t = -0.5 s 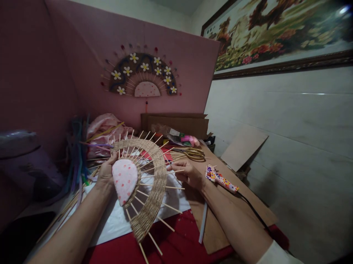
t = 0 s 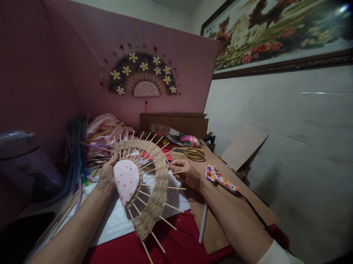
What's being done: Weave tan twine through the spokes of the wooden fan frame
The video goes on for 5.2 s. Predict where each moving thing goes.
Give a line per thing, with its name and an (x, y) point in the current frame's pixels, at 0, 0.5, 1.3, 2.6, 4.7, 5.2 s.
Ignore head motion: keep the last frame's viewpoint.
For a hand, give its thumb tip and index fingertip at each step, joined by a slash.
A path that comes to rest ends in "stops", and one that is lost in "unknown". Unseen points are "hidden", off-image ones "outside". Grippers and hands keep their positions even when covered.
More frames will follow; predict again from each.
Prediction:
woven fan frame with wooden spokes: (142, 179) (147, 172) (153, 153) (150, 150) (144, 147) (149, 148)
tan twine strand: (170, 166) (173, 160) (178, 156) (174, 162) (164, 178) (163, 185)
left hand: (121, 154)/(128, 154) (125, 153)/(132, 154) (142, 151)/(145, 148) (142, 152)/(145, 147) (136, 150)/(136, 147) (141, 150)/(143, 146)
right hand: (171, 166)/(169, 171) (176, 157)/(173, 164) (182, 151)/(183, 162) (175, 158)/(170, 158) (171, 165)/(168, 165) (172, 167)/(168, 162)

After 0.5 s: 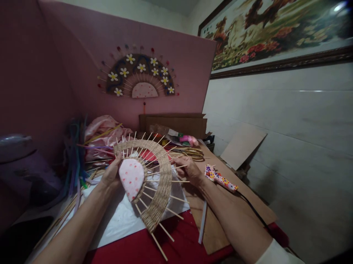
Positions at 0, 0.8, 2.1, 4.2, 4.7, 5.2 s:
woven fan frame with wooden spokes: (146, 173) (152, 155) (148, 152) (143, 148) (148, 149) (151, 149)
tan twine strand: (172, 161) (177, 157) (173, 163) (163, 179) (163, 186) (165, 187)
left hand: (124, 155)/(131, 155) (141, 153)/(144, 149) (140, 153)/(143, 149) (135, 151)/(134, 149) (139, 151)/(141, 147) (142, 152)/(144, 147)
right hand: (175, 158)/(171, 165) (181, 152)/(182, 163) (174, 159)/(169, 159) (170, 166)/(167, 166) (171, 168)/(167, 163) (171, 168)/(169, 161)

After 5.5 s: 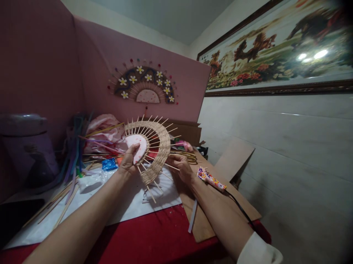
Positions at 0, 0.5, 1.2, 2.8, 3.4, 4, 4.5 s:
woven fan frame with wooden spokes: (149, 144) (150, 142) (139, 138) (128, 135) (131, 133) (125, 130) (122, 126)
tan twine strand: (160, 178) (160, 178) (162, 172) stops
left hand: (141, 145)/(144, 144) (143, 145)/(144, 142) (138, 151)/(136, 146) (131, 147)/(130, 145) (137, 150)/(135, 145) (135, 148)/(137, 140) (135, 146)/(136, 140)
right hand: (168, 160)/(166, 158) (169, 158)/(169, 158) (168, 160)/(166, 157) (167, 161)/(168, 162) (168, 165)/(165, 162) (166, 167)/(164, 161) (166, 162)/(169, 167)

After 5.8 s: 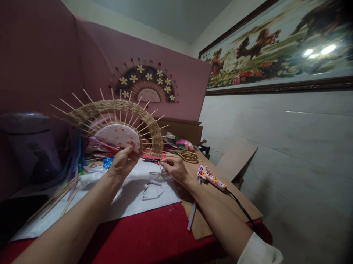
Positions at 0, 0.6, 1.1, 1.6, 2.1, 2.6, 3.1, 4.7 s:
woven fan frame with wooden spokes: (121, 125) (122, 127) (124, 127) (121, 124) (117, 123) (123, 125) (131, 129) (137, 129)
left hand: (135, 142)/(136, 138) (133, 141)/(135, 142) (134, 141)/(134, 142) (136, 141)/(136, 140) (134, 141)/(134, 140) (136, 143)/(137, 142) (141, 146)/(143, 143) (146, 145)/(155, 147)
right hand: (163, 163)/(160, 166) (164, 160)/(163, 164) (167, 158)/(170, 165) (169, 155)/(169, 160) (170, 154)/(170, 158) (173, 153)/(172, 155) (170, 153)/(170, 156) (160, 165)/(161, 170)

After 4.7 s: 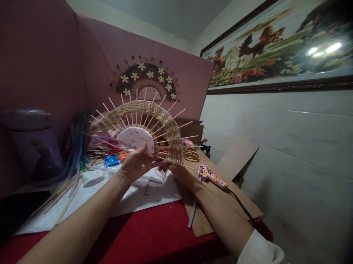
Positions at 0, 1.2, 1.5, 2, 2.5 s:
woven fan frame with wooden spokes: (138, 127) (136, 127) (122, 125) (124, 126) (128, 128)
left hand: (147, 143)/(157, 144) (147, 142)/(156, 143) (138, 139)/(142, 138) (140, 140)/(146, 140) (140, 139)/(148, 141)
right hand: (161, 163)/(162, 168) (161, 161)/(159, 160) (171, 153)/(168, 151) (173, 151)/(172, 153) (176, 153)/(177, 153)

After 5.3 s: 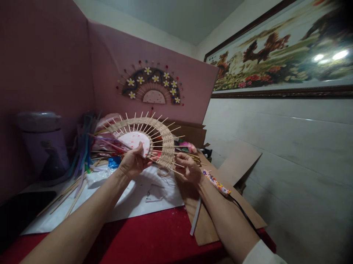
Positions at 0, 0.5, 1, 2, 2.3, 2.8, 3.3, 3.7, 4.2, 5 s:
tan twine strand: (164, 171) (164, 170) (168, 167) (176, 154) (177, 154) (177, 157) (175, 158) (174, 159) (172, 161) (169, 164)
left hand: (144, 144)/(151, 149) (147, 149)/(148, 150) (147, 150)/(147, 152) (145, 150)/(145, 153) (145, 150)/(144, 152) (146, 151)/(145, 153) (147, 150)/(146, 153) (145, 148)/(144, 152) (143, 146)/(142, 151) (143, 146)/(142, 151)
right hand: (177, 160)/(179, 159) (174, 161)/(177, 161) (175, 156)/(177, 158) (182, 152)/(182, 154) (185, 150)/(183, 153) (182, 151)/(182, 155) (174, 155)/(174, 159) (173, 159)/(171, 158) unknown

